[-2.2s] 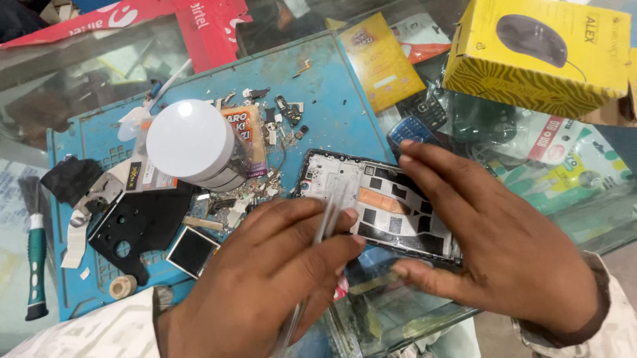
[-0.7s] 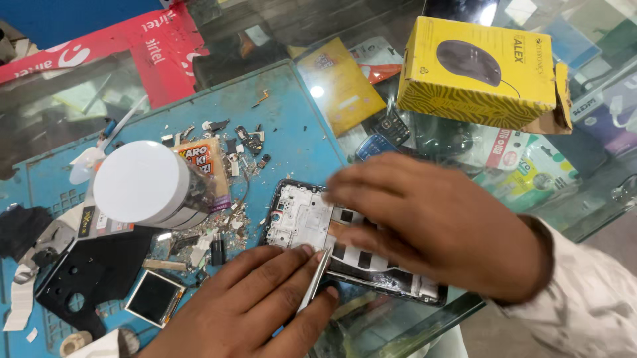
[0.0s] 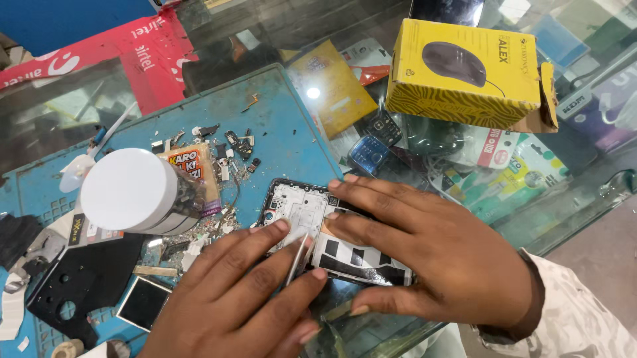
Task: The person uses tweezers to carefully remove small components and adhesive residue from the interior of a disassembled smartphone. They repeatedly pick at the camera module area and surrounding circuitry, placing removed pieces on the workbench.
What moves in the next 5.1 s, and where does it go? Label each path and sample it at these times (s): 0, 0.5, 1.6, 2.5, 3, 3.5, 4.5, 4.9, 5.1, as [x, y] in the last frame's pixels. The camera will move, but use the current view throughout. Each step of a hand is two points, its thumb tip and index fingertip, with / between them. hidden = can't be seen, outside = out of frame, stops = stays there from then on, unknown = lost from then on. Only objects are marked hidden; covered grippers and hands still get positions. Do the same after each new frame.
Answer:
disassembled smartphone frame: [340, 234] [351, 241] [356, 239] [355, 244] [355, 242] [354, 243] stops
metal tweezers: [295, 266] [312, 272] [319, 272] [315, 278] [315, 276] [314, 277] [315, 278] stops
left hand: [314, 329]/[310, 278] [331, 325]/[324, 281] [320, 306]/[329, 279] [320, 293]/[326, 281] [326, 286]/[332, 272] [323, 290]/[326, 278] [323, 292]/[327, 279] [326, 292]/[326, 284] [321, 294]/[323, 285]
right hand: [356, 305]/[331, 216] [557, 98]/[580, 64] [506, 99]/[524, 68] [575, 111]/[602, 85] [574, 120]/[600, 99] [575, 127]/[603, 106] [571, 132]/[602, 111] [573, 131]/[603, 110] [576, 130]/[607, 108]

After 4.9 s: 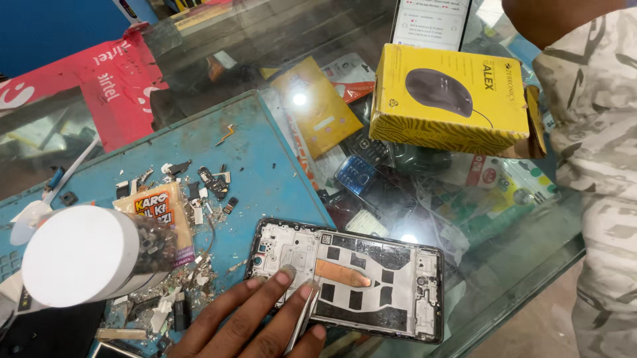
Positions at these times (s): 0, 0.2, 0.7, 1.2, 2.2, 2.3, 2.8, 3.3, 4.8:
disassembled smartphone frame: [343, 280] [343, 281] [344, 281] [345, 280] [343, 287] [343, 286] [347, 281] [344, 299] [331, 300]
metal tweezers: [303, 320] [302, 322] [302, 321] [304, 320] [301, 326] [302, 327] [237, 340] outside outside
left hand: [315, 333]/[314, 325] [309, 333]/[312, 325] [313, 334]/[316, 325] [316, 331]/[315, 323] [309, 342]/[311, 333] [305, 345]/[312, 334] [261, 351]/[277, 305] [279, 355]/[262, 350] [271, 351]/[260, 345]
right hand: [562, 142]/[592, 119] [566, 140]/[597, 116] [565, 137]/[596, 114] [565, 135]/[597, 111] [569, 114]/[605, 83] [579, 105]/[619, 65] [377, 347]/[362, 271] outside/[343, 285] outside/[313, 269]

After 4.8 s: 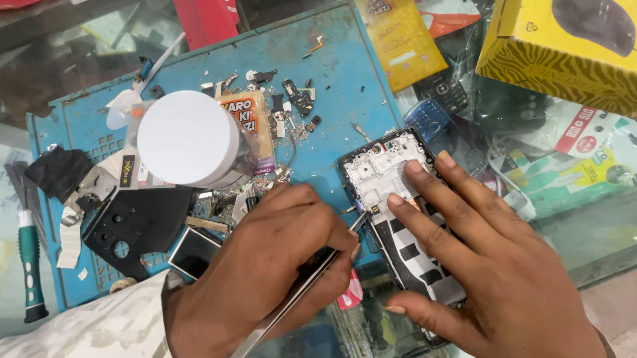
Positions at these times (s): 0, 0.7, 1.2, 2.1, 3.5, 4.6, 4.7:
disassembled smartphone frame: [410, 231] [408, 228] [408, 228] [409, 229] [408, 227] [423, 225] [423, 225]
metal tweezers: [301, 286] [303, 288] [307, 288] [298, 281] [304, 279] [300, 271] [301, 272]
left hand: [348, 265]/[342, 254] [350, 266]/[343, 253] [348, 260]/[347, 251] [346, 251]/[335, 229] [347, 254]/[341, 230] [343, 246]/[335, 227] [343, 245]/[336, 228]
right hand: [387, 304]/[397, 196] [387, 303]/[397, 197] [386, 304]/[393, 203] [373, 237]/[383, 210] [380, 223]/[380, 200] [598, 187]/[613, 182] [576, 185]/[604, 178]

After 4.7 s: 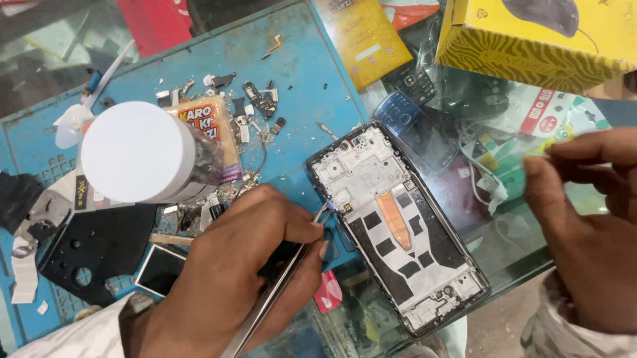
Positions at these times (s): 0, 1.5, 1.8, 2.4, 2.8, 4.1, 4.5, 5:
disassembled smartphone frame: [396, 227] [394, 231] [393, 236] [390, 265] [369, 273] [367, 264] stops
metal tweezers: [276, 285] [297, 299] [293, 305] [291, 304] [301, 254] [327, 301] [320, 270] [320, 271]
left hand: [319, 253]/[310, 236] [328, 285]/[322, 264] [329, 281]/[329, 254] [352, 245]/[347, 211] [351, 210]/[326, 204] [354, 244]/[356, 222] [363, 227]/[340, 217] [356, 231]/[335, 224]
right hand: [542, 175]/[566, 167] [417, 329]/[393, 255] [407, 357]/[392, 263] outside/[398, 259] outside/[368, 269] [372, 342]/[373, 227] [370, 344]/[371, 226] [369, 346]/[371, 226]

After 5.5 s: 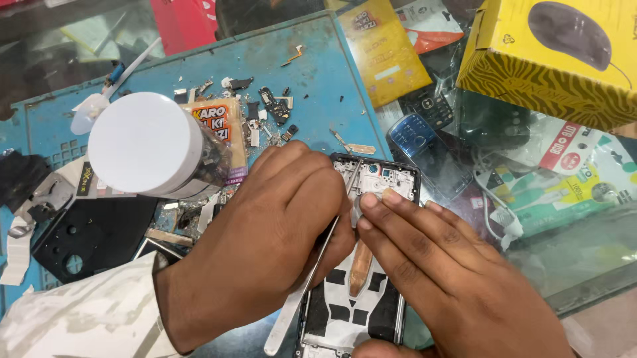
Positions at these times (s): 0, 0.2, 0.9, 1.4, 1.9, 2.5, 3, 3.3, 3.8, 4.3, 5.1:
metal tweezers: [314, 259] [309, 256] [305, 278] [308, 256] [304, 254] [300, 252] [297, 249] stops
left hand: [352, 229]/[331, 215] [347, 233]/[322, 218] [339, 234]/[338, 211] [343, 227]/[319, 214] [345, 223]/[321, 215] [343, 222]/[328, 205] [342, 221]/[332, 200] [346, 216]/[331, 199] [347, 215]/[330, 195] [343, 216]/[329, 198] [347, 211]/[328, 198]
right hand: [356, 346]/[368, 224] [357, 347]/[366, 226] [359, 347]/[369, 228] [359, 347]/[365, 227] [358, 345]/[366, 225] [361, 340]/[369, 226] [360, 340]/[368, 225] [361, 340]/[369, 225] [363, 338]/[372, 223] [364, 337]/[372, 221] [365, 332]/[370, 221]

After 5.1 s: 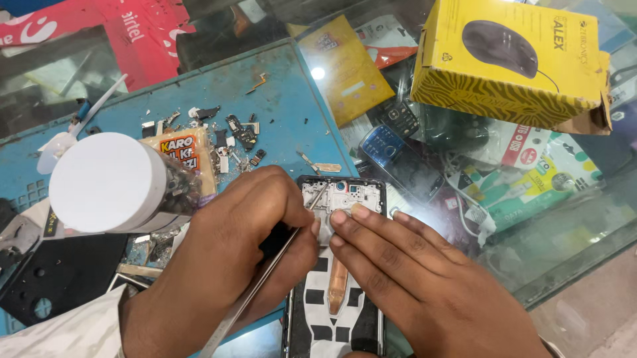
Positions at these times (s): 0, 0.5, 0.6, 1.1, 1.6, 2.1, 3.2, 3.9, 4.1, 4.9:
metal tweezers: [264, 274] [265, 273] [267, 273] [268, 273] [276, 291] [284, 275] [274, 274] [269, 272] [273, 274] [262, 274]

